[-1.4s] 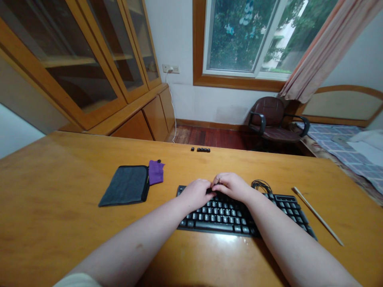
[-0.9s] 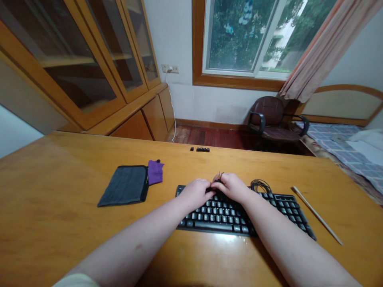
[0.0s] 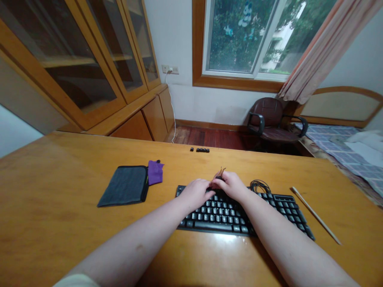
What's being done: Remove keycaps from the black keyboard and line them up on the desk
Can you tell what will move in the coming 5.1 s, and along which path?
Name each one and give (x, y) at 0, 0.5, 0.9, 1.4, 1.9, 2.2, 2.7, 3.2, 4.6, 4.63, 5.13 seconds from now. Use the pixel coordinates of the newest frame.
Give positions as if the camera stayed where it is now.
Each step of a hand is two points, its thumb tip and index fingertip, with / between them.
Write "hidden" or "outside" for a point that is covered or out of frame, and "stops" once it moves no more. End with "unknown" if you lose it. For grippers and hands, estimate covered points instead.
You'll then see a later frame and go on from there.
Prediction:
wire keycap puller: (218, 177) (217, 184) (218, 178) (225, 172) (224, 174) (223, 173) (225, 173) (218, 177) (214, 148) stops
black keycap: hidden hidden hidden (211, 180) (207, 177) (205, 175) (207, 176) (211, 179) (212, 150) stops
left hand: (214, 193)/(213, 189) (215, 193)/(212, 193) (214, 192)/(214, 189) (211, 184)/(213, 178) (208, 181)/(208, 176) (206, 179)/(206, 172) (206, 176)/(209, 172) (210, 178)/(208, 168) (215, 190)/(218, 187) (215, 190)/(218, 187) (212, 188)/(218, 186)
right hand: (213, 180)/(212, 183) (213, 191)/(211, 193) (214, 180)/(213, 184) (219, 173)/(217, 176) (218, 175)/(215, 178) (218, 173)/(215, 176) (219, 174)/(214, 178) (212, 182)/(208, 176) (212, 152)/(213, 150) (212, 152)/(213, 151) (215, 152)/(216, 150)

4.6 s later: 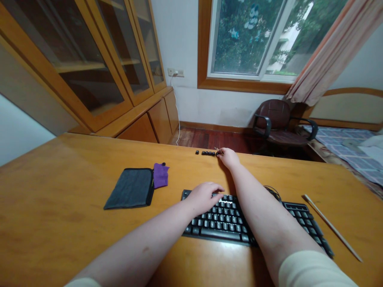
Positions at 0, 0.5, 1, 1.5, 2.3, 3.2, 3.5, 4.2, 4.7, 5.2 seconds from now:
wire keycap puller: (220, 151) (223, 151) (244, 144) (235, 180) (228, 184) (229, 185) (229, 184) (235, 180) (240, 180) (240, 182)
left hand: (221, 196)/(224, 192) (219, 193)/(225, 191) (216, 190)/(223, 189) (225, 204)/(225, 194) (227, 201)/(223, 196) (227, 200)/(223, 196) (227, 199)/(223, 196) (227, 194)/(226, 191) (224, 190)/(226, 183) (223, 188)/(223, 180)
right hand: (218, 156)/(218, 154) (221, 155)/(222, 154) (245, 143)/(235, 143) (229, 182)/(228, 184) (224, 188)/(223, 190) (225, 191)/(225, 191) (226, 190)/(226, 191) (231, 183)/(229, 185) (234, 182)/(230, 184) (231, 184)/(227, 186)

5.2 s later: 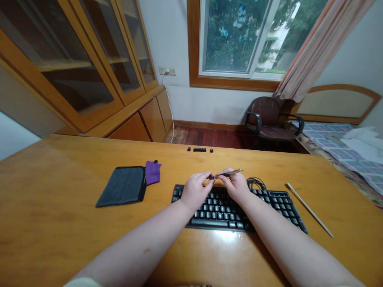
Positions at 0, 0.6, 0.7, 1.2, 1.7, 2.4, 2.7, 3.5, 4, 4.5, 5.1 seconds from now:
wire keycap puller: (227, 174) (228, 172) (229, 173) (223, 170) (219, 140) (217, 147) (217, 147) (225, 169) (219, 174) (218, 184) (220, 178)
black keycap: (211, 177) (209, 173) (210, 173) (217, 170) (217, 145) (215, 151) stops
left hand: (212, 181)/(212, 174) (209, 173)/(211, 172) (208, 172)/(209, 170) (214, 179)/(214, 174) (220, 194)/(220, 187) (221, 193)/(220, 188) (221, 194)/(221, 188) (217, 197)/(218, 187) (218, 195)/(215, 188) (217, 192)/(216, 190) (217, 190)/(215, 189)
right hand: (219, 176)/(216, 178) (222, 175)/(217, 175) (223, 174)/(217, 173) (219, 173)/(216, 169) (218, 145)/(219, 144) (215, 152)/(217, 151) (215, 151)/(217, 150) (222, 171)/(221, 174) (217, 177)/(218, 182) (216, 188)/(215, 189) (218, 183)/(217, 184)

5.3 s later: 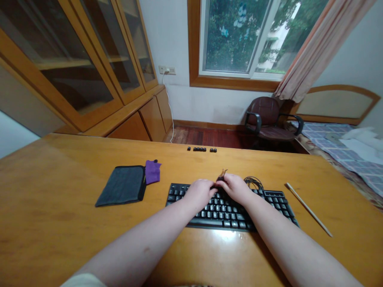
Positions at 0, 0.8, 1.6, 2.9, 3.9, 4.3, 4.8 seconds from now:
wire keycap puller: (220, 178) (228, 170) (231, 172) (231, 177) (223, 147) (222, 147) (225, 142)
black keycap: hidden (215, 180) (215, 180) (212, 174) (220, 151) stops
left hand: (217, 190)/(215, 188) (216, 185)/(218, 178) (215, 183)/(217, 176) (212, 175)/(210, 170) (218, 187)/(220, 184) (218, 188)/(221, 184) (219, 191)/(222, 185)
right hand: (218, 182)/(217, 183) (224, 173)/(220, 176) (225, 176)/(219, 180) (226, 178)/(220, 175) (221, 152)/(222, 150) (220, 152)/(221, 150) (224, 145)/(225, 144)

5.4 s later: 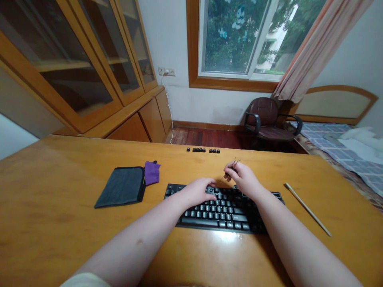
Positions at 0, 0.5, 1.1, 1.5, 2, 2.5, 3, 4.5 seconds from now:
wire keycap puller: (231, 168) (221, 172) (217, 179) (217, 182) (219, 179) (224, 172) (226, 171) (228, 176)
left hand: (216, 199)/(218, 185) (217, 195)/(216, 189) (217, 193)/(215, 190) (217, 192)/(215, 190) (216, 192)/(215, 190) (216, 187)/(216, 186) (214, 183)/(215, 175) (214, 182)/(217, 175)
right hand: (225, 170)/(223, 172) (218, 177)/(218, 179) (215, 184)/(214, 185) (216, 188)/(215, 188) (217, 184)/(218, 186) (220, 178)/(219, 180) (220, 174)/(217, 177) (222, 179)/(217, 180)

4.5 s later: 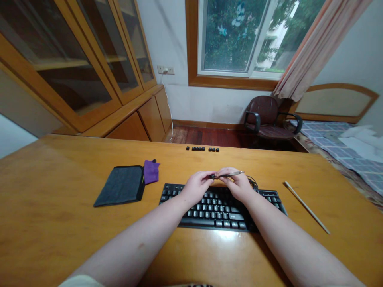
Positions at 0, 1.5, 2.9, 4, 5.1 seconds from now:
wire keycap puller: (227, 175) (225, 147) (227, 142) (228, 145) (227, 162)
black keycap: (212, 176) (224, 151) stops
left hand: (213, 181)/(216, 174) (214, 184)/(216, 181) (216, 190)/(218, 182) (218, 191)/(219, 184) (219, 193)/(219, 186)
right hand: (221, 178)/(216, 178) (224, 152)/(225, 151) (226, 144)/(226, 143) (225, 150)/(225, 148) (227, 162)/(223, 164)

